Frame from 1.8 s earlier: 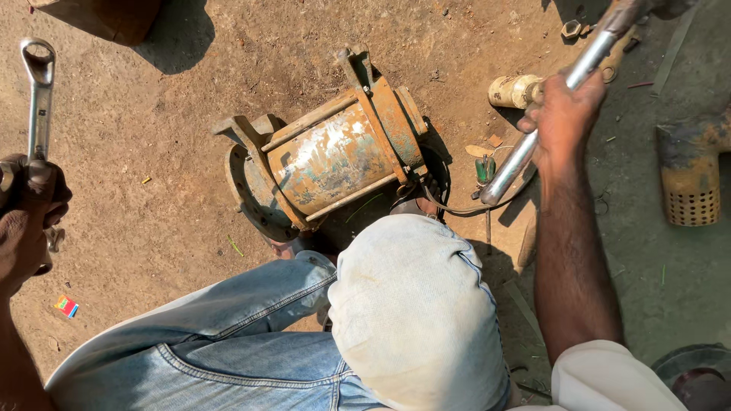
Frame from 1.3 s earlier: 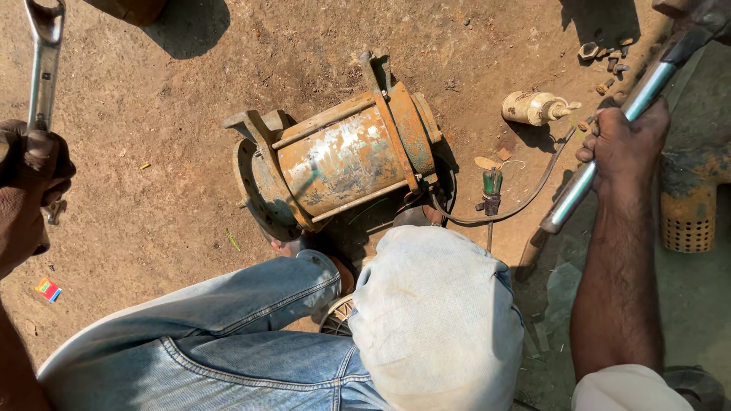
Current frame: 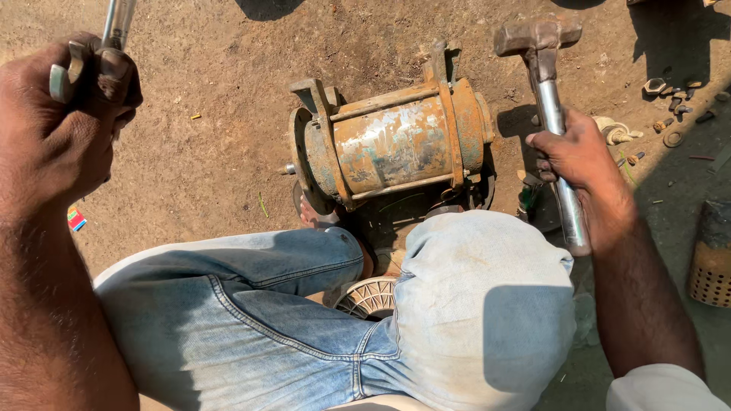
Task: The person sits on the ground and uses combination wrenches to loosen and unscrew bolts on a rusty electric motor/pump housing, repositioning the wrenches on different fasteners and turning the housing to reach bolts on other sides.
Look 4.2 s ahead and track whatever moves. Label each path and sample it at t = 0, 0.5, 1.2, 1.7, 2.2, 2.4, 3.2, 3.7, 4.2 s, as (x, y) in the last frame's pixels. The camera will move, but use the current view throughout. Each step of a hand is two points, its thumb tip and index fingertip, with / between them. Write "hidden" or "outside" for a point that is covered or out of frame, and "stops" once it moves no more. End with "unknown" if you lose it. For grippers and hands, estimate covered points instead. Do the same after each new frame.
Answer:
steel-handled hammer: (553, 120) (577, 295) hidden hidden hidden hidden hidden hidden hidden
offset ring wrench: (115, 32) (234, 37) (402, 45) (610, 7) (627, 92) (625, 100) (516, 116) (524, 62) (534, 51)
open-end wrench: (71, 78) (191, 78) (342, 78) (293, 66) (261, 59) (282, 53) (288, 28) (282, 45) (276, 62)
left hand: (113, 63)/(119, 100) (284, 44)/(273, 66) (364, 74)/(369, 73) outside/(371, 0) (269, 32)/(284, 69) (297, 31)/(303, 67) (301, 9)/(307, 42) (302, 14)/(306, 38) (288, 37)/(296, 73)
right hand: (533, 140)/(543, 116) (557, 295)/(569, 290) (634, 177)/(647, 167) outside/(677, 8) outside/(692, 98) (730, 60)/(682, 103) (511, 125)/(508, 130) (520, 44)/(513, 65) (530, 16)/(524, 39)

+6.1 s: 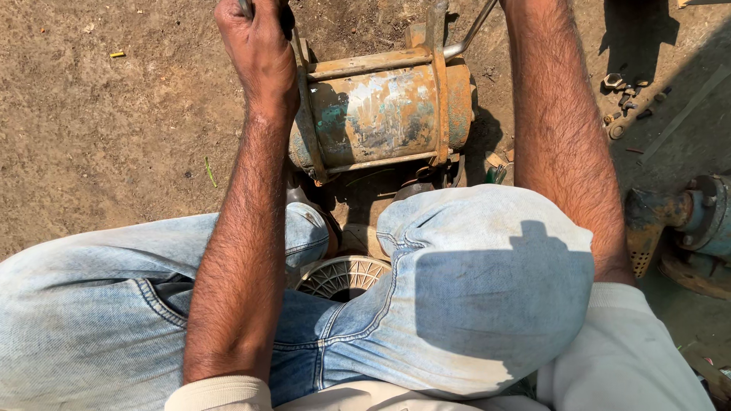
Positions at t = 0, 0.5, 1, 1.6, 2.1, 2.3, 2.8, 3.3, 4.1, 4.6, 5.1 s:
rusty electric motor housing: (377, 114) (377, 114) (377, 114) (377, 114) (377, 114) (377, 114) (365, 103) (365, 97) (361, 68) outside outside
offset ring wrench: hidden hidden hidden (525, 87) (496, 269) (493, 292) stops
open-end wrench: (249, 11) (253, 0) outside (551, 26) (552, 248) (544, 246) (541, 220) stops
left hand: outside/(267, 32) (273, 3)/(274, 36) outside/(276, 10) outside (151, 25)/(150, 25) (209, 86)/(199, 90) (288, 140)/(275, 140) (297, 147)/(267, 139) (271, 149)/(255, 148) outside outside

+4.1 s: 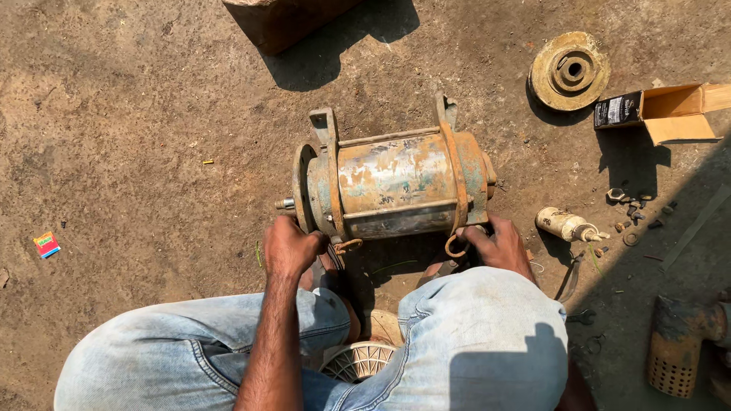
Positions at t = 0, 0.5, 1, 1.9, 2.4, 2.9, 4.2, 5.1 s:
rusty electric motor housing: (394, 183) (382, 107) (371, 90) (384, 144) (350, 128) (412, 147) (386, 136) (386, 136)
offset ring wrench: (526, 397) (526, 397) (526, 397) (526, 397) (526, 397) (526, 397) (526, 397) (608, 334)
open-end wrench: (567, 320) (567, 320) (567, 320) (567, 320) (567, 320) (567, 320) (486, 123) (320, 154)
left hand: (316, 237)/(302, 236) (293, 111)/(274, 110) (279, 86)/(255, 82) (324, 62)/(290, 71) (271, 106)/(247, 123) (344, 118)/(323, 96) (516, 175)/(504, 159) (317, 199)/(312, 190)
right hand: (458, 234)/(467, 224) (462, 79)/(498, 95) (450, 41)/(441, 32) (474, 167)/(460, 164) (533, 166)/(541, 151) (520, 304)/(543, 315) (719, 296)/(710, 278) (612, 320)/(608, 327)

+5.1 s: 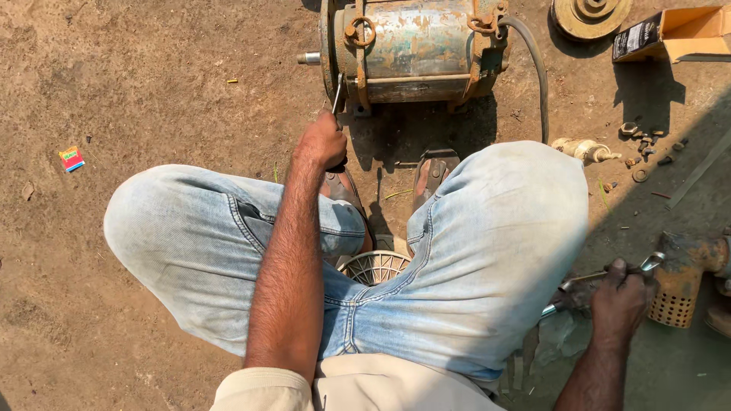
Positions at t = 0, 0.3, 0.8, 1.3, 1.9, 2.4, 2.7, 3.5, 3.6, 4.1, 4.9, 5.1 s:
offset ring wrench: (611, 272) (635, 231) (631, 229) (659, 189) (503, 146) (491, 123) (487, 130) (497, 133) (497, 130) (512, 145) hidden hidden
open-end wrench: (336, 105) (357, 117) (360, 114) (358, 108) (338, 117) (336, 120) (338, 120) (360, 121) (360, 121) (315, 114) outside outside
left hand: (335, 135)/(330, 128) (354, 145)/(346, 135) (355, 139)/(349, 129) (352, 131)/(346, 119) (345, 143)/(340, 127) (344, 144)/(339, 132) (345, 144)/(341, 134) (367, 143)/(362, 135) (366, 141)/(361, 133) (327, 119)/(326, 115) outside outside
right hand: (614, 264)/(610, 274) (623, 233)/(615, 239) (619, 221)/(602, 237) (666, 218)/(643, 236) (491, 168)/(494, 161) (476, 136)/(485, 117) (469, 146)/(483, 131) (494, 138)/(491, 169) (495, 137)/(490, 170) (488, 151)/(485, 173) (487, 220)/(487, 220) (500, 208)/(498, 206)

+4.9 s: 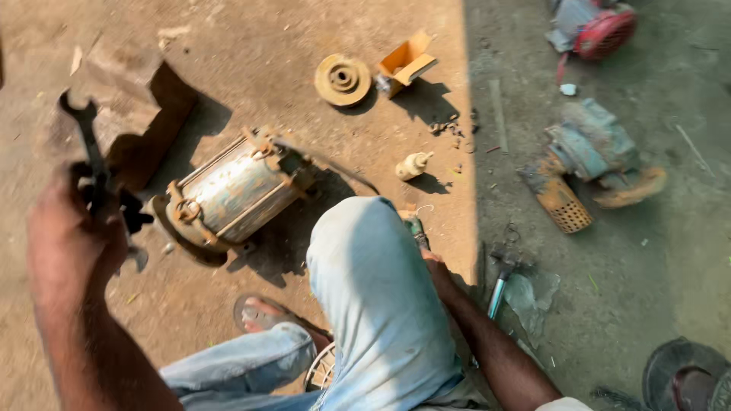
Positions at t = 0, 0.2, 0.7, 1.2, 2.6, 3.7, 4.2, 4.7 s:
offset ring wrench: hidden hidden hidden (466, 126) (260, 115) stops
open-end wrench: (101, 174) (85, 178) (155, 192) (162, 167) hidden hidden hidden hidden
left hand: (115, 189)/(109, 179) (76, 203)/(50, 163) (132, 224)/(128, 202) (145, 191)/(138, 174) (177, 202)/(176, 190) (194, 209)/(187, 197) stops
right hand: (403, 253)/(407, 252) (401, 239)/(402, 238) (425, 212)/(426, 206) (473, 108)/(474, 108) (289, 130)/(292, 123) (288, 137)/(296, 136) stops

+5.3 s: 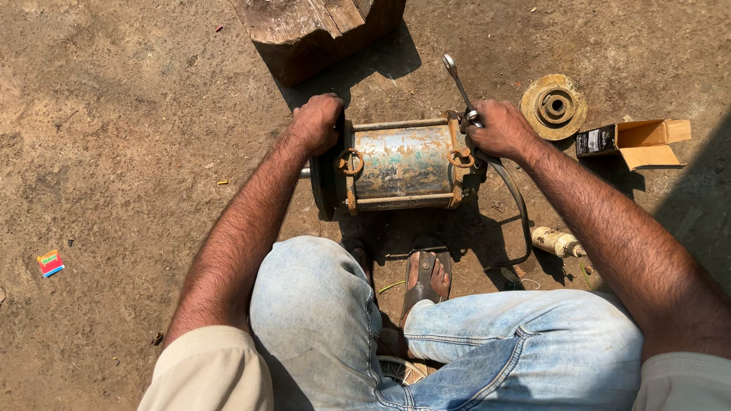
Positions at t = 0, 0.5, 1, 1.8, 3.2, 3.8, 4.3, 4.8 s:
offset ring wrench: (461, 89) (463, 88) (462, 88) (459, 89) (455, 79) (412, 82) (444, 87) (446, 92)
open-end wrench: hidden hidden hidden hidden hidden (387, 22) (312, 80) (327, 101)
left hand: (331, 132)/(339, 109) (332, 134)/(335, 118) (338, 132)/(335, 116) (337, 132)/(339, 119) (333, 122)/(338, 108) (397, 17)/(383, 43) (314, 56)/(309, 50) (332, 84)/(323, 66)
right hand: (470, 128)/(472, 128) (472, 127)/(474, 128) (471, 127)/(472, 127) (465, 125)/(466, 122) (468, 117)/(469, 109) (403, 98)/(416, 86) (424, 89)/(434, 88) (428, 89)/(437, 93)

